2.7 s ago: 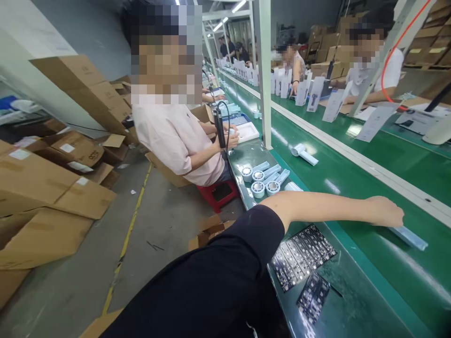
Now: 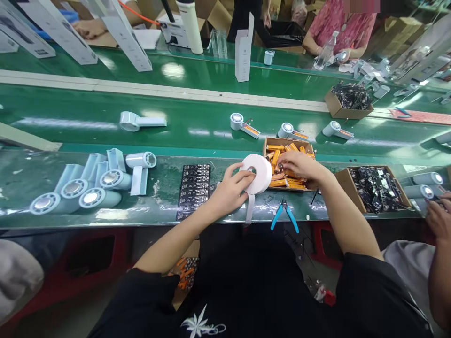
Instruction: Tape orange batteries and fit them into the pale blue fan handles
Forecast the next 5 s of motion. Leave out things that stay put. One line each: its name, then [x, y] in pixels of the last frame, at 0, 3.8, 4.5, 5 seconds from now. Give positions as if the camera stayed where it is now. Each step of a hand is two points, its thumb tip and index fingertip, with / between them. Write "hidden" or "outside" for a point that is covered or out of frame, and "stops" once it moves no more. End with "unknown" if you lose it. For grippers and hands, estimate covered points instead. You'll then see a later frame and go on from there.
white tape roll: [256, 174] [279, 163] stops
pale blue fan housing: [141, 121] [212, 132] [212, 128] [227, 133]
orange battery: hidden [218, 113] [212, 128] [216, 135]
left hand: [242, 188]/[254, 180] [206, 131]/[210, 130] [213, 121]/[217, 116] [265, 183]/[279, 181]
right hand: [282, 165]/[277, 168] [224, 118]/[221, 108] [217, 139]/[216, 130] [309, 178]/[306, 179]

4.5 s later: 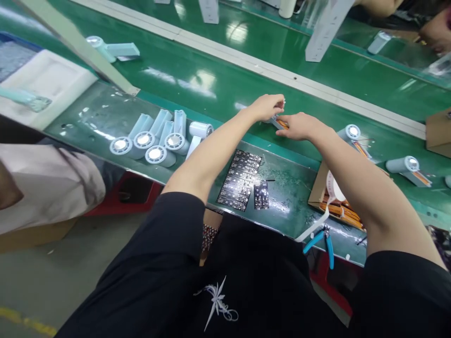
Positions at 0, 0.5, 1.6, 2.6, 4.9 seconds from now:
white tape roll: [334, 186] [335, 182] [282, 183] [313, 218] [350, 201]
pale blue fan housing: [277, 120] [350, 143] stops
pale blue fan housing: [199, 134] [199, 134] [199, 134] [199, 134] [216, 128]
orange battery: [283, 123] [364, 161] stops
orange battery: hidden hidden [329, 209] [360, 219] hidden
left hand: [279, 111]/[283, 106] [313, 203]/[329, 206] [269, 198]/[285, 190] [288, 221]/[314, 226] [213, 124]/[219, 122]
right hand: [276, 133]/[276, 122] [389, 232]/[377, 227] [336, 214]/[327, 204] [353, 234]/[366, 228] unknown

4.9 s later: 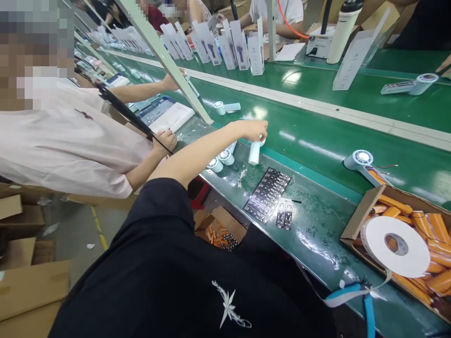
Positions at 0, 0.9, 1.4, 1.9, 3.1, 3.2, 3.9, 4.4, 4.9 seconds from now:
white tape roll: [396, 246] [396, 246] [396, 246] [396, 246] [396, 246] [396, 246] [399, 252] [402, 257] [435, 247]
pale blue fan housing: [256, 149] [287, 132] [296, 144] [308, 155] [328, 161] [328, 161] [327, 147] [424, 204] [424, 204]
orange battery: hidden hidden hidden [428, 184] [339, 161] [340, 162] [372, 178] [422, 204] [422, 204]
left hand: [255, 146]/[260, 145] [279, 135]/[283, 120] [284, 145]/[289, 145] [300, 151]/[300, 154] [319, 154]/[315, 154] [319, 154]/[315, 155] [316, 157]/[321, 149] [368, 251]/[381, 246] [377, 244]/[399, 236]

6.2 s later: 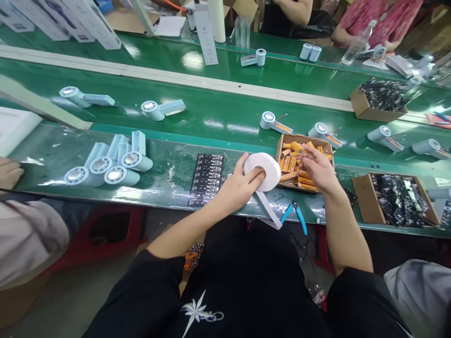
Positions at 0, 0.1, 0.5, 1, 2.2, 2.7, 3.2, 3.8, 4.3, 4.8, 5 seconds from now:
white tape roll: [261, 172] [262, 171] [268, 177] [272, 182] [285, 206] [296, 170] stops
pale blue fan housing: [162, 109] [162, 109] [162, 109] [162, 109] [162, 109] [162, 109] [243, 121] [247, 123] [251, 121] [271, 122] [271, 122]
orange battery: hidden hidden hidden [324, 174] [345, 177] hidden hidden [252, 118] [250, 124] [280, 126] [280, 126]
left hand: [249, 182]/[263, 175] [250, 181]/[264, 173] [255, 185]/[270, 179] [257, 191]/[274, 186] [289, 216]/[290, 202] [230, 130]/[225, 121] [222, 124]/[233, 123] [247, 117]/[247, 118] [251, 115]/[252, 115] [277, 153]/[284, 142] [287, 194]/[297, 180]
right hand: [304, 154]/[299, 145] [303, 156]/[300, 148] [284, 166]/[285, 154] [326, 179]/[320, 170] [328, 179]/[336, 168] unknown

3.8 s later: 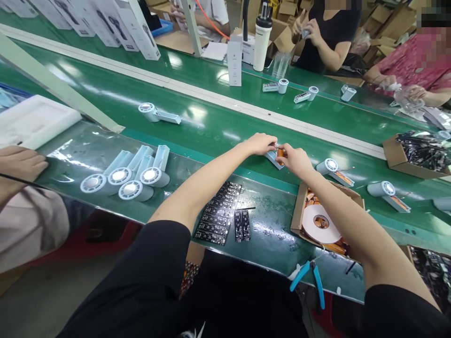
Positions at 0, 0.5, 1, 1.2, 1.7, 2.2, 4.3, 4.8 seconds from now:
white tape roll: [321, 223] [321, 223] [321, 223] [322, 222] [327, 224] [275, 216] [315, 210] [315, 210]
pale blue fan housing: [273, 157] [278, 156] [312, 178] stops
pale blue fan housing: [158, 114] [158, 114] [158, 114] [158, 114] [158, 114] [158, 114] [158, 114] [221, 132]
orange battery: [280, 154] [277, 158] [321, 186] stops
left hand: [273, 148]/[273, 148] [277, 146]/[277, 146] [302, 198]/[311, 186] [306, 248]/[320, 233] [319, 249]/[321, 231] [266, 231]/[278, 223] [250, 144]/[252, 139] [225, 133]/[217, 134]
right hand: [278, 158]/[279, 149] [273, 164]/[273, 157] [333, 204]/[323, 192] [366, 271]/[355, 261] [328, 286]/[317, 274] [343, 213]/[336, 202] unknown

